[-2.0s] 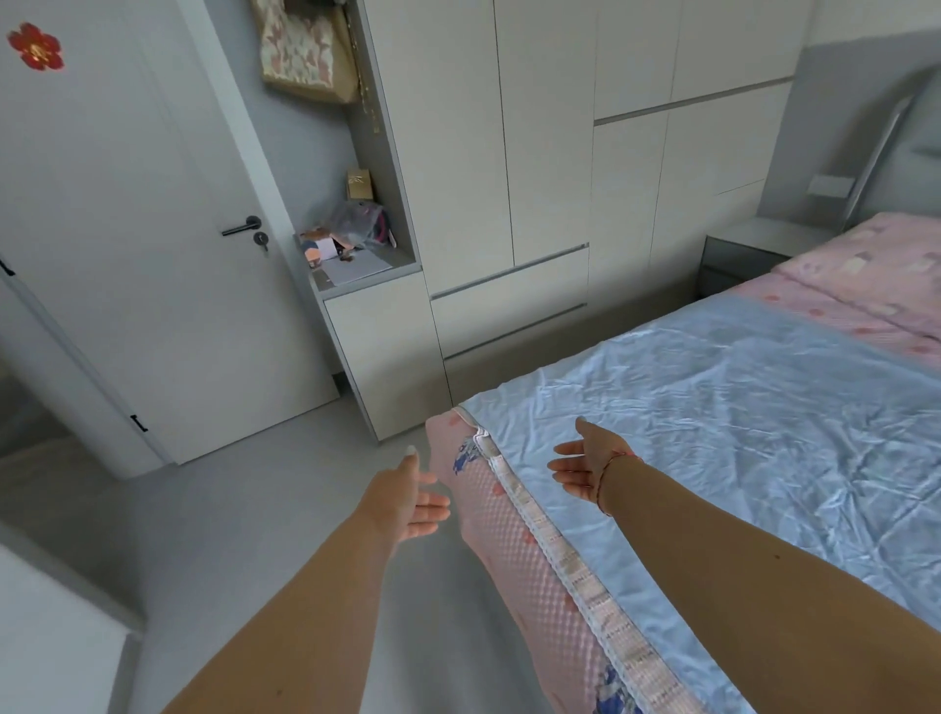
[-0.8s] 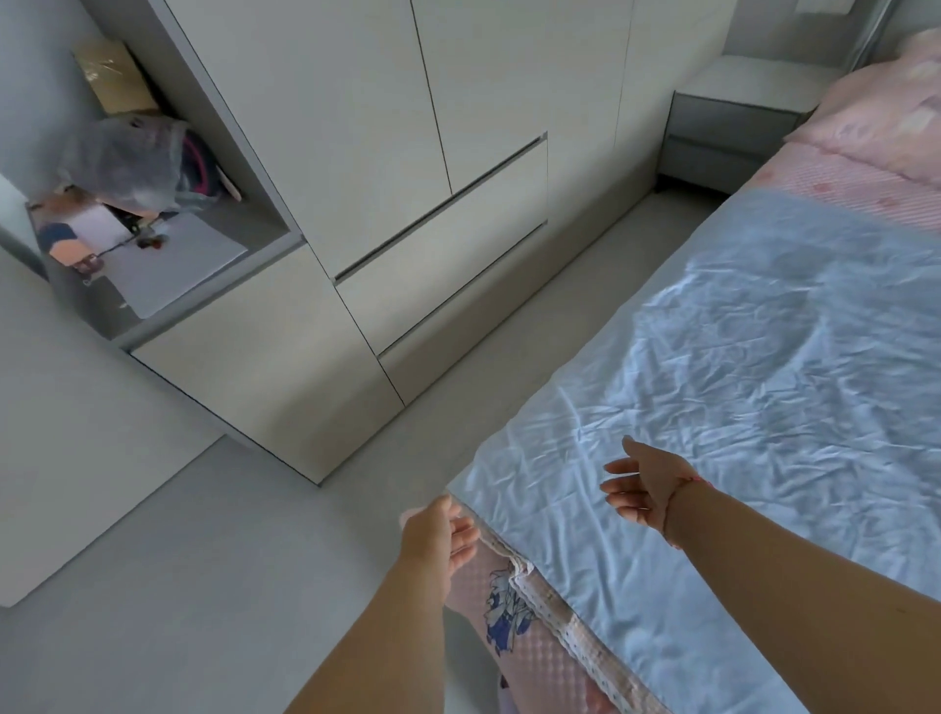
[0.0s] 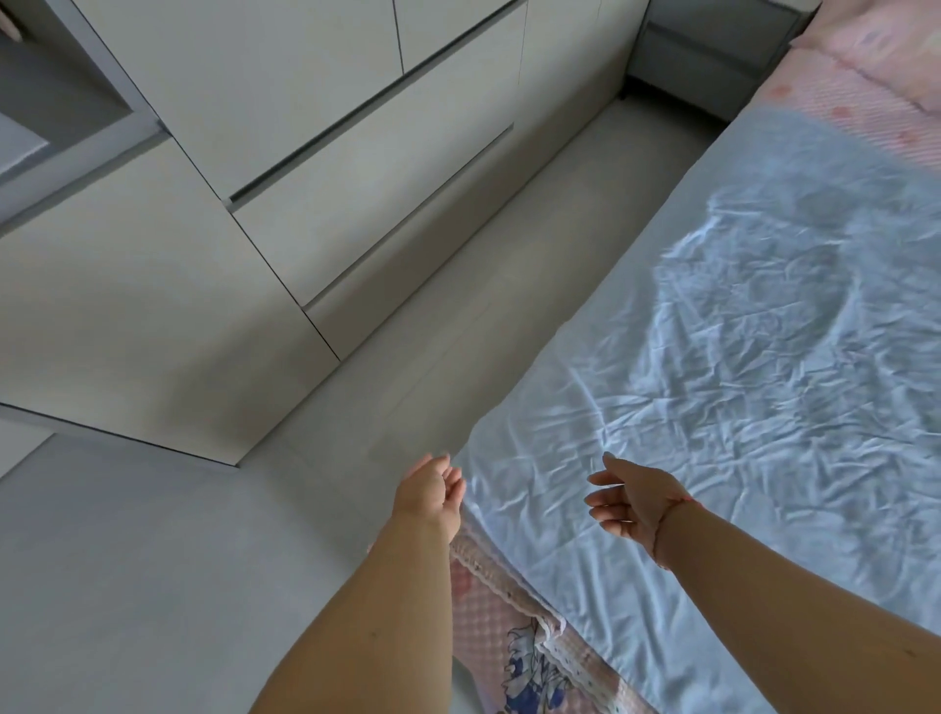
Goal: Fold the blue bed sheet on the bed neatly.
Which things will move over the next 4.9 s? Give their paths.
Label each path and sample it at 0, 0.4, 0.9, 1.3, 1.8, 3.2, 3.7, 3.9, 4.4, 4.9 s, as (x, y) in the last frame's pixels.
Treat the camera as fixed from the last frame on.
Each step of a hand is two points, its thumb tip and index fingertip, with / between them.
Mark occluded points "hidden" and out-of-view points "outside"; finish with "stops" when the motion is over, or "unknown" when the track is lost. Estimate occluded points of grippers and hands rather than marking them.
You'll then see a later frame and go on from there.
light blue bed sheet: (750, 383) (750, 383) (746, 389) (785, 397) (927, 424) outside outside outside hidden hidden
left hand: (454, 458)/(445, 459) (452, 470)/(445, 478) (460, 450)/(444, 459) (542, 434)/(516, 399) (611, 405)/(612, 421) outside/(888, 664) outside outside unknown
right hand: (601, 459)/(590, 486) (596, 469)/(588, 494) (613, 471)/(604, 494) (629, 459)/(617, 481) (662, 395)/(597, 431) (933, 482)/(892, 430) outside outside outside outside

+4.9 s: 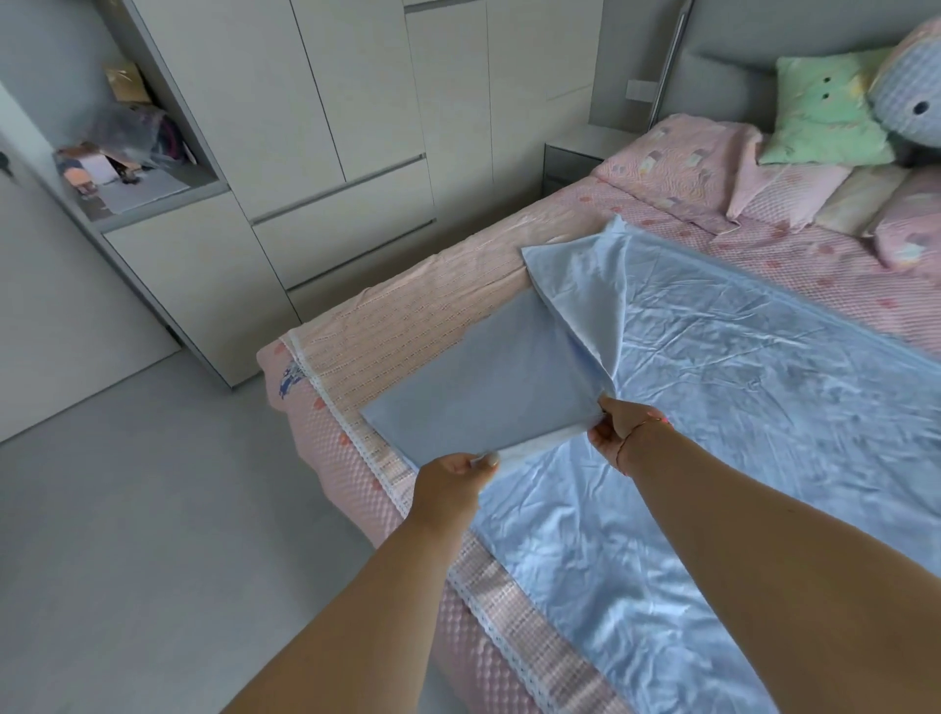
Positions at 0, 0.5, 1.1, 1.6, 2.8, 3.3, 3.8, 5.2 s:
light blue bed sheet: (676, 405) (831, 509) outside outside hidden outside outside (902, 561)
left hand: (498, 448)/(484, 465) (626, 580)/(618, 606) outside outside unknown
right hand: (594, 400)/(594, 405) (748, 488)/(754, 506) outside outside outside outside outside outside

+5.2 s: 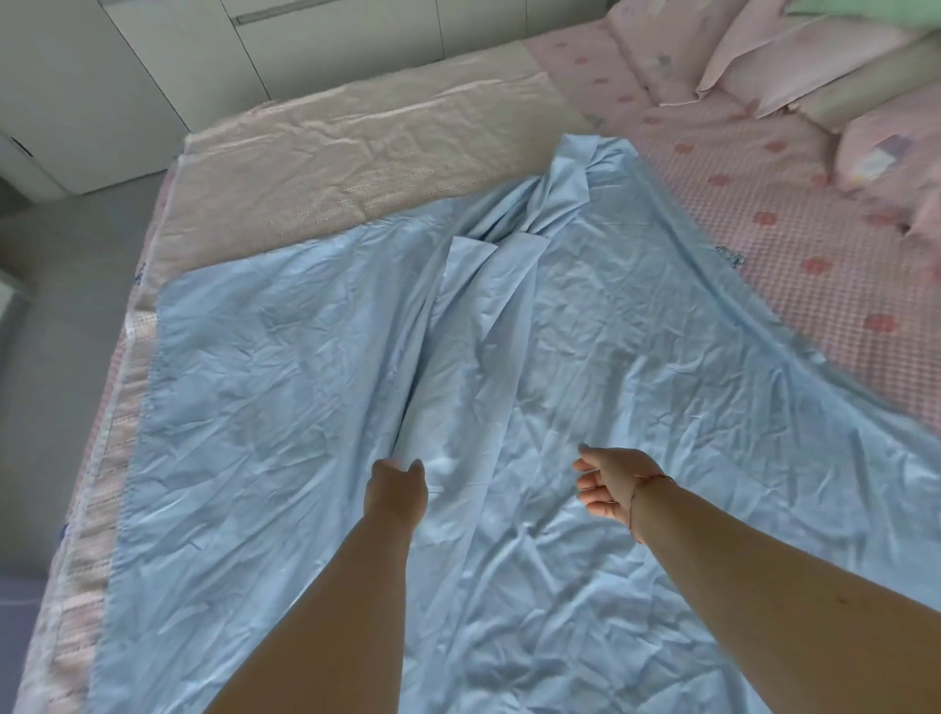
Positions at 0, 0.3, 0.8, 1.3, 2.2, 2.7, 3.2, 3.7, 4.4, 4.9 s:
light blue bed sheet: (493, 434) (489, 444) (494, 458) (487, 451) (506, 423) (506, 423) (515, 416) (557, 407) (580, 405) (575, 409)
left hand: (413, 457)/(395, 465) (438, 447)/(441, 470) (686, 593)/(676, 604) (610, 540)/(639, 570) (735, 429)/(718, 450) (696, 398)/(687, 409) (781, 425)/(782, 415) outside outside outside
right hand: (576, 449)/(574, 470) (579, 463)/(579, 484) (623, 438)/(630, 468) (827, 594)/(828, 616) (854, 428)/(818, 467) (852, 407)/(823, 441) (865, 371)/(823, 401) (893, 322)/(834, 342) outside outside

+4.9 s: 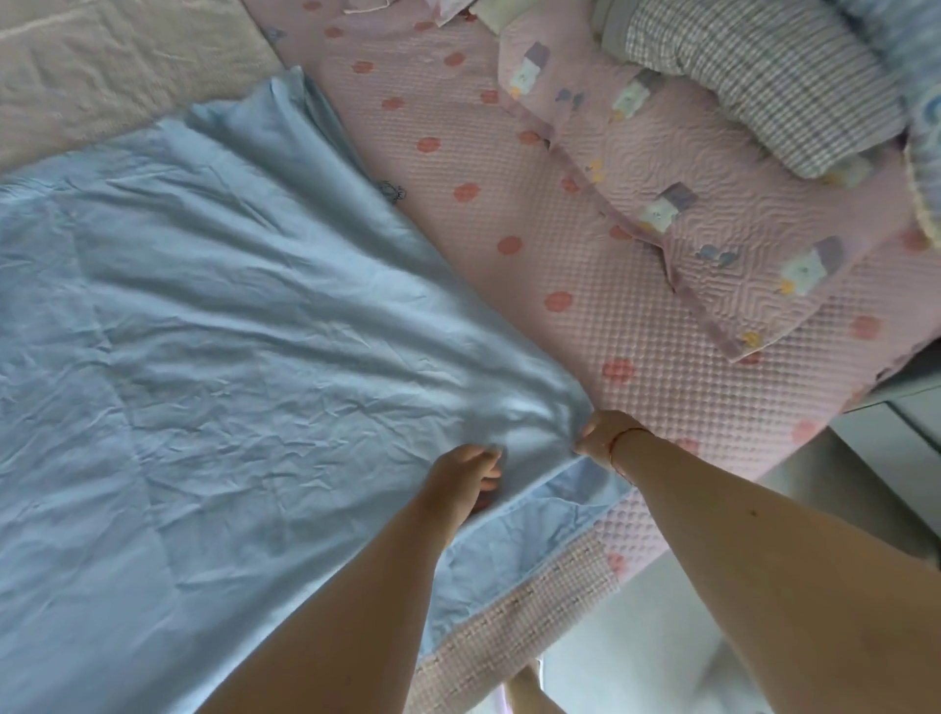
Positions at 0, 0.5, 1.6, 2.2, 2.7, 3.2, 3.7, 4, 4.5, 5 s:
light blue bed sheet: (243, 383) (253, 386) (221, 405) (195, 415) (116, 461) (29, 520) (17, 516) (10, 513) (19, 505) (10, 512)
left hand: (497, 451)/(504, 455) (501, 479)/(504, 479) (485, 511)/(488, 513) (470, 520)/(468, 504) (433, 574)/(424, 541) (235, 618)/(244, 595) (112, 652)/(68, 636) (48, 586)/outside (31, 600)/(0, 577) outside
right hand: (574, 450)/(587, 440) (632, 456)/(656, 456) (594, 461)/(621, 453) (567, 420)/(554, 387) (422, 345)/(400, 350) (231, 334)/(219, 332) outside outside (54, 468)/(83, 499) (170, 588)/(147, 628)

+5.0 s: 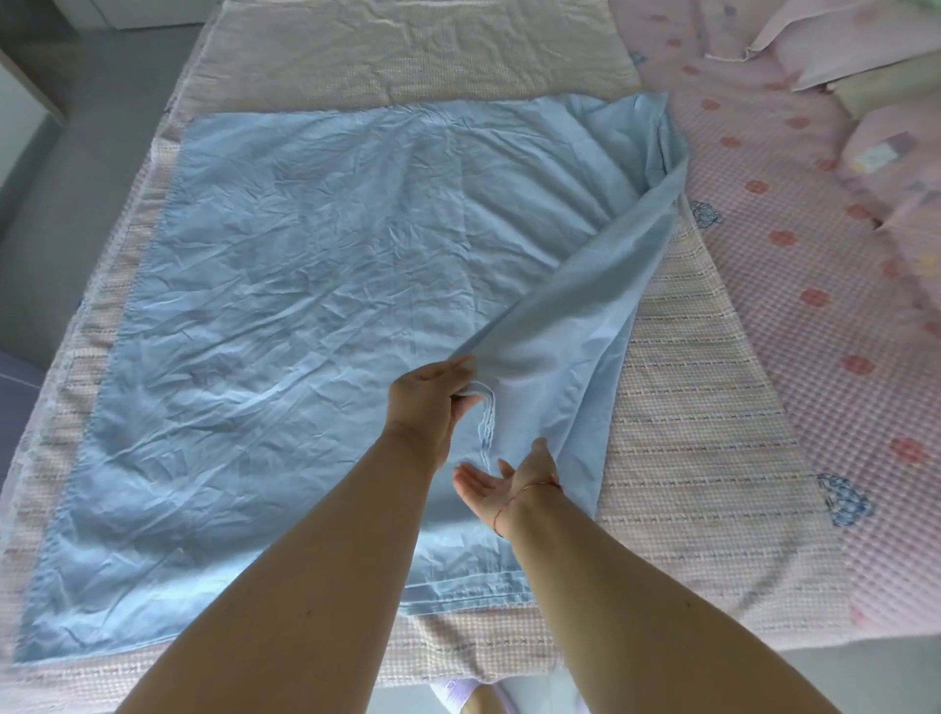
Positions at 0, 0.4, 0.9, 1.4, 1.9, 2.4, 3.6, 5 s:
light blue bed sheet: (375, 331) (343, 321) (338, 347) (352, 365) (329, 389) (314, 381) (314, 383) (281, 320)
left hand: (474, 369)/(476, 364) (391, 332)/(387, 318) (356, 435)/(353, 420) (367, 529)/(361, 508) (305, 583)/(297, 561) (289, 594)/(299, 566) (317, 575)/(320, 554) (263, 436)/(239, 456)
right hand: (533, 429)/(489, 450) (516, 433)/(486, 420) (588, 429)/(575, 434) (631, 511)/(620, 523) (590, 549)/(586, 567) (574, 558)/(573, 568) (586, 549)/(606, 541) (527, 435)/(529, 438)

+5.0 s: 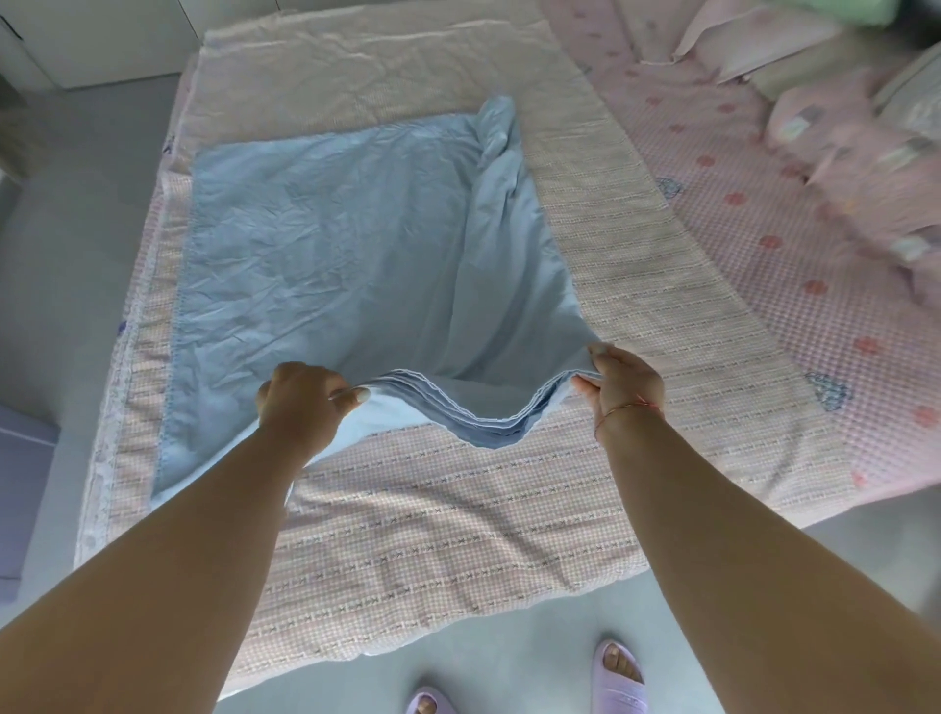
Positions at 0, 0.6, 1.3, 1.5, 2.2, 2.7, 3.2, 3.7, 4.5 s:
light blue bed sheet: (375, 280) (365, 274) (371, 228) (367, 225) (347, 255) (349, 257) (348, 243) (335, 177) (383, 132)
left hand: (363, 386)/(343, 408) (382, 381)/(382, 379) (347, 269)/(372, 250) (334, 250)/(356, 232) (300, 275)/(318, 264) (313, 277)/(325, 273) (296, 262)/(323, 256) (276, 137)/(296, 141) outside
right hand: (587, 350)/(592, 348) (579, 343)/(585, 346) (530, 357)/(535, 360) (493, 350)/(497, 350) (419, 348)/(422, 328) (355, 405)/(407, 363) (405, 391)/(433, 356) (464, 299)/(498, 273) (512, 271)/(539, 238)

